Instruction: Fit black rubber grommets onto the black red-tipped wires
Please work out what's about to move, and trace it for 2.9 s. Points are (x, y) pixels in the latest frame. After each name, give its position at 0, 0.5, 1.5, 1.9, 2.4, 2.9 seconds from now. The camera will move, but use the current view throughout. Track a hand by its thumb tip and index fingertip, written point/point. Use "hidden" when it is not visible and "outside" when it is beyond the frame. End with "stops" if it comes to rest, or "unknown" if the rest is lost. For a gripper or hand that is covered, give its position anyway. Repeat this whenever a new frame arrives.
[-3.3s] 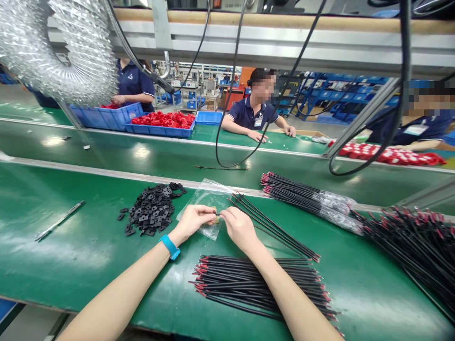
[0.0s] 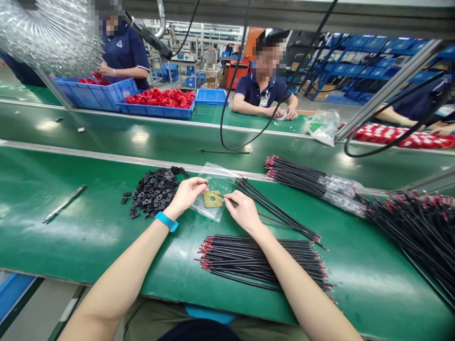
black red-tipped wire: (259, 216) (258, 215) (261, 221) (261, 217) (261, 218) (277, 211)
black rubber grommet: (207, 185) (213, 190) (221, 199) (222, 196) (223, 197) (243, 185)
left hand: (207, 185)/(207, 183) (213, 189)/(215, 188) (225, 204)/(225, 201) (224, 204)/(224, 191) (223, 202)/(225, 196) (182, 183)/(181, 187)
right hand: (226, 199)/(222, 199) (226, 198)/(223, 198) (224, 200)/(222, 208) (225, 198)/(221, 202) (224, 199)/(221, 204) (238, 196)/(241, 200)

